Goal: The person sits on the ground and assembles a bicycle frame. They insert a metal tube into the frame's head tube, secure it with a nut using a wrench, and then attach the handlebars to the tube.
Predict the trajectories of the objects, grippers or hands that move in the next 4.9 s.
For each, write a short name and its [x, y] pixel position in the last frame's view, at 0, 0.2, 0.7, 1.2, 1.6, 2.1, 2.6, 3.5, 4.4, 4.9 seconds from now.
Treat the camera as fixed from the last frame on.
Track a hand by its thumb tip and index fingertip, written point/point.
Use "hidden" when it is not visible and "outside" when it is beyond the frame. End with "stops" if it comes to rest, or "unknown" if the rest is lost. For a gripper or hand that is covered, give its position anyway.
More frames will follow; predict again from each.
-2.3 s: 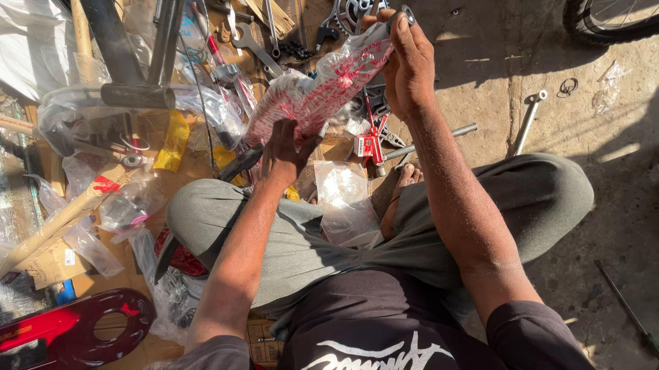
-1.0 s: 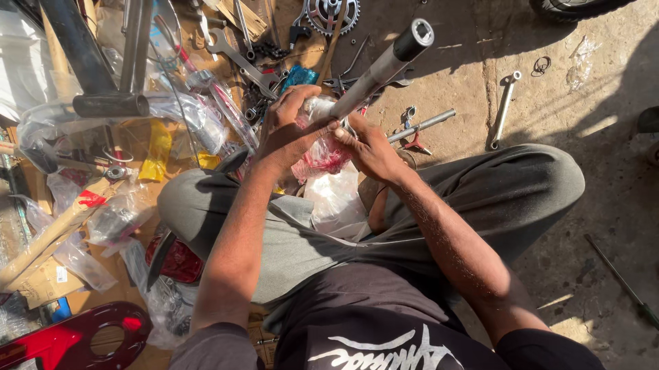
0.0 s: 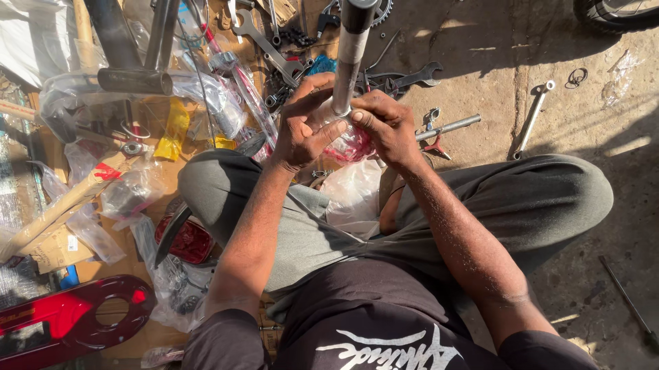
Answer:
silver bicycle fork: [341, 108] [338, 116] [335, 105] [354, 124] [343, 120] [337, 91] [320, 91] [369, 78] [462, 67] [487, 91]
red-printed plastic sleeve: [348, 144] [352, 149] [344, 152] [370, 145] [357, 155] [335, 159] [334, 136] [354, 128] [331, 72] [224, 93]
black tube end cap: [359, 13] [357, 24] [357, 8] [390, 5] [360, 13] hidden hidden hidden [629, 45] [597, 79]
left hand: [342, 126]/[344, 93] [351, 131]/[347, 108] [339, 116]/[326, 89] [360, 140]/[350, 121] [338, 141]/[342, 121] [334, 116]/[327, 68] [323, 113]/[311, 82] [310, 109]/[311, 108] [243, 92]/[263, 89] [27, 97]/[38, 86]
right hand: [350, 123]/[346, 112] [351, 112]/[349, 113] [327, 116]/[338, 96] [340, 93]/[342, 81] [312, 65]/[326, 71] [317, 92]/[328, 86] [355, 87]/[345, 93] [361, 49]/[373, 44] [545, 26]/[513, 37] [571, 64]/[544, 70]

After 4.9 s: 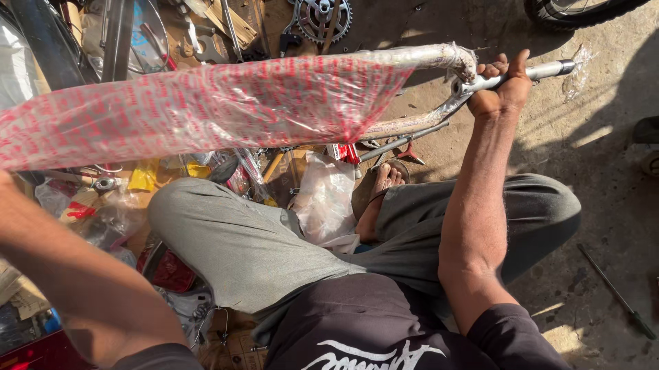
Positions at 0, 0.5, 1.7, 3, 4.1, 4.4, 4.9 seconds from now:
silver bicycle fork: [461, 86] [378, 74] [340, 147] [252, 124] [296, 140] stops
red-printed plastic sleeve: [201, 108] [72, 181] [154, 192] stops
black tube end cap: [565, 67] hidden [443, 146] hidden hidden hidden hidden
small red cardboard box: [339, 151] [339, 151] hidden [362, 115] [324, 133] [328, 143] [323, 137]
left hand: outside/[3, 121] [126, 117]/[58, 80] [387, 140]/[388, 140] [339, 99]/[311, 100] [298, 108]/[331, 117] [312, 109]/[340, 121] [308, 103]/[329, 128]
right hand: [539, 54]/[514, 62] [406, 31]/[411, 31] [449, 166]/[453, 161] [370, 114]/[366, 100] [332, 150]/[337, 106] [320, 171]/[321, 114] [334, 143]/[333, 118]

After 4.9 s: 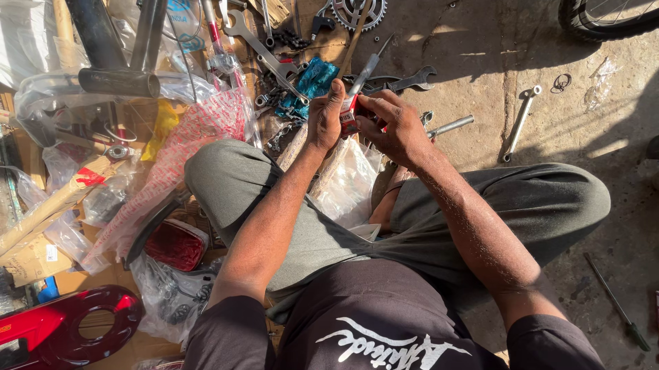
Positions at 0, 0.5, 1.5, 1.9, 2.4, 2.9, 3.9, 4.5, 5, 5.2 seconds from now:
small red cardboard box: [349, 115] [351, 116] [343, 158] [357, 217] stops
small clear plastic bag: hidden hidden [369, 108] [362, 92] [355, 102] [364, 109] [371, 103] [377, 106] [340, 93] [320, 99]
bunch of headset rings: hidden hidden [373, 102] [366, 91] [355, 106] [359, 114] [357, 108] [362, 121] [359, 132] [365, 123]
left hand: [334, 84]/[350, 113] [346, 89]/[350, 115] [355, 131]/[342, 128] [351, 90]/[363, 91] [335, 81]/[354, 87] [352, 83]/[361, 105] [358, 94]/[352, 100] [366, 115]/[374, 97] [321, 86]/[322, 67] [305, 92]/[308, 72]
right hand: [358, 123]/[359, 99] [371, 113]/[358, 96] [373, 114]/[359, 94] [362, 111]/[352, 90] [370, 99]/[369, 93] [379, 98]/[380, 94] [402, 83]/[386, 88] [391, 97]/[368, 97] [376, 102]/[357, 118] [374, 107]/[361, 116]

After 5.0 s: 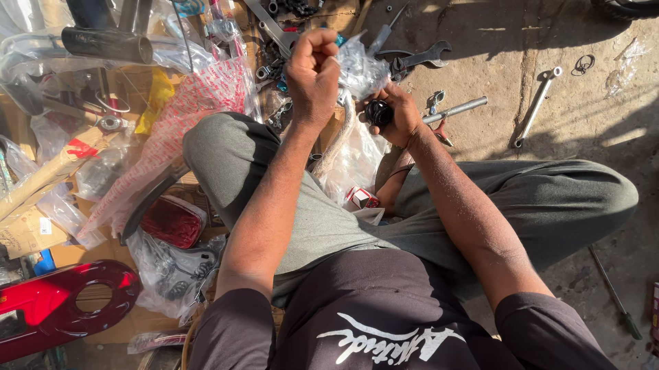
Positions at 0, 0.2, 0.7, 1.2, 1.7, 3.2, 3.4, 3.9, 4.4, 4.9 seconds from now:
silver bicycle fork: [348, 103] [348, 103] [348, 92] [344, 93] [351, 96] [359, 49] [356, 58] [366, 79] [378, 109] [357, 72]
small clear plastic bag: [358, 68] [332, 76] [407, 131] stops
bunch of headset rings: [379, 113] [383, 107] [417, 103] [422, 82] stops
left hand: [332, 58]/[335, 36] [314, 65]/[318, 42] [360, 117]/[363, 109] [322, 101]/[316, 92] [333, 107]/[332, 102] [364, 67]/[356, 51] [372, 75]/[354, 67] [381, 85]/[366, 80] [395, 122]/[369, 109] [375, 81]/[352, 82]
right hand: [389, 78]/[368, 95] [387, 84]/[372, 93] [412, 107]/[419, 99] [438, 96]/[439, 91] [448, 105]/[450, 101] [400, 90]/[400, 81] [395, 103]/[398, 98] [414, 43]/[411, 43] outside [475, 53]/[480, 42]

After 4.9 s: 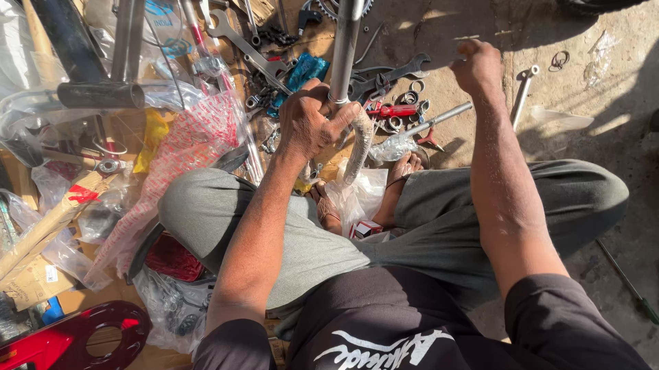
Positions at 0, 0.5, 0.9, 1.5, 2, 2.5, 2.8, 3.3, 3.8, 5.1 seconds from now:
silver bicycle fork: [339, 103] [339, 101] [350, 112] [348, 134] [336, 132] [370, 132] [339, 138] [341, 132] [357, 128] [362, 140]
black headset race ring: hidden hidden hidden hidden [413, 56] [482, 25] [441, 30] [355, 41] [396, 41] [357, 142]
left hand: [358, 108]/[337, 110] [359, 106]/[337, 106] [368, 116]/[346, 116] [367, 138]/[349, 131] [358, 131]/[342, 117] [370, 141]/[348, 137] [358, 141]/[337, 135] [365, 137]/[345, 127] [380, 137]/[358, 129] [375, 151]/[366, 118]
right hand: [455, 64]/[458, 53] [405, 106]/[403, 109] [385, 112]/[387, 101] [394, 97]/[392, 93] [411, 53]/[405, 45] [442, 34]/[435, 43] [393, 55]/[427, 50] [345, 85]/[368, 49] [373, 99]/[376, 2] [391, 84]/[379, 73]

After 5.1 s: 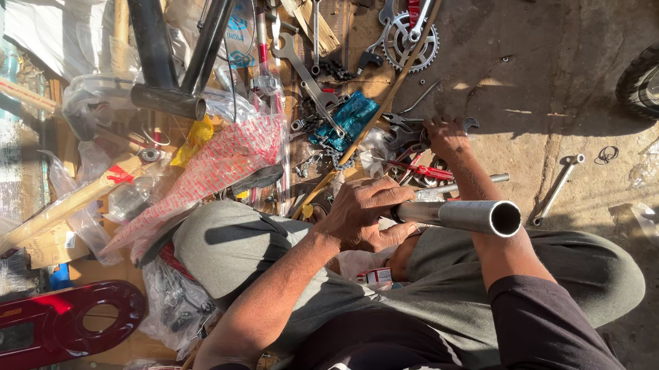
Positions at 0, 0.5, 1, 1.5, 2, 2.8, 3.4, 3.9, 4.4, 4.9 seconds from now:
silver bicycle fork: [402, 213] [404, 192] [407, 188] [403, 193] [410, 198] [417, 196] [416, 158] [420, 151] [427, 156] [426, 152]
black headset race ring: [396, 213] [401, 192] [406, 187] [401, 194] [409, 197] [414, 197] [418, 151] [422, 143] [429, 149] [426, 148]
large dark open-end wrench: [453, 125] [536, 118] [572, 210] [481, 222] [541, 197] [464, 211] [526, 182] [511, 174] [618, 191] [498, 170]
left hand: [413, 226]/[412, 193] [417, 213]/[413, 171] [413, 207]/[416, 173] [418, 216]/[414, 179] [418, 212]/[408, 179] [416, 204]/[411, 186] [419, 177]/[419, 130] [430, 180]/[431, 125] [429, 184]/[430, 134] [430, 183]/[432, 141]
right hand: [436, 135]/[426, 121] [485, 123]/[474, 111] [550, 218]/[554, 198] [489, 237]/[492, 220] [529, 221]/[546, 188] [519, 233]/[542, 194] [525, 205]/[539, 174] [517, 189]/[523, 163] [583, 199]/[647, 181] [511, 193]/[509, 164]

